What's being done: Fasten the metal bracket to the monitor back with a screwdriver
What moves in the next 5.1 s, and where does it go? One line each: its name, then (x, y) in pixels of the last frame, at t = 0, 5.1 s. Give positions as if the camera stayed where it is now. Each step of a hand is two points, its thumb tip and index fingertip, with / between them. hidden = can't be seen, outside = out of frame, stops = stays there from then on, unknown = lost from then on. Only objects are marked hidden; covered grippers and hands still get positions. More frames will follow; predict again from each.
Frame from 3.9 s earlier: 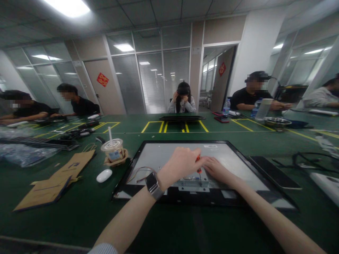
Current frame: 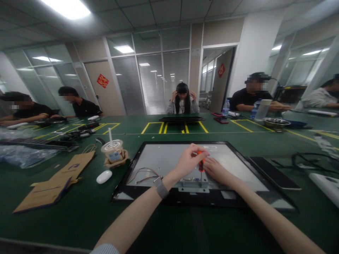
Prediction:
left hand: (208, 154)/(208, 156) (204, 155)/(212, 150)

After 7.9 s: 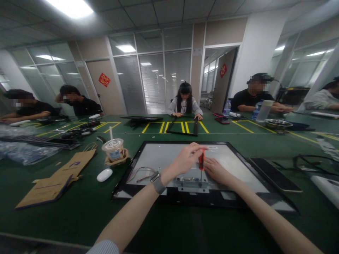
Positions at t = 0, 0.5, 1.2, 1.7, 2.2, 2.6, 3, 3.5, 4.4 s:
left hand: (204, 151)/(210, 152) (205, 152)/(211, 154) (205, 153)/(213, 155) (205, 153)/(213, 153) (209, 156)/(213, 155) (208, 158)/(213, 158) (205, 153)/(215, 155) (214, 163)/(219, 162) (207, 155)/(215, 155)

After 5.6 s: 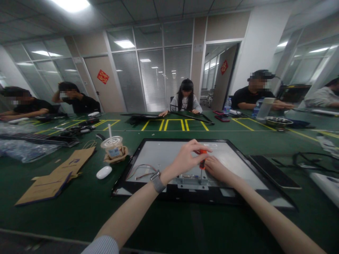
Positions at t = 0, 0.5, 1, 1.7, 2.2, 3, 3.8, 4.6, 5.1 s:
left hand: (209, 156)/(213, 152) (210, 155)/(218, 154) (209, 154)/(216, 153) (209, 154)/(219, 153) (211, 157)/(218, 156) (211, 155)/(216, 153) (211, 155)/(216, 153) (211, 156)/(213, 154) (216, 157)/(214, 159)

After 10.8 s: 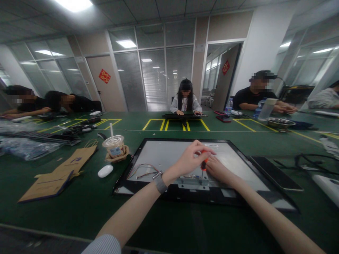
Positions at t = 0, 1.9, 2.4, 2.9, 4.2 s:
left hand: (211, 154)/(217, 156) (206, 150)/(217, 149) (207, 151)/(214, 152) (211, 155)/(214, 155) (209, 152)/(216, 150)

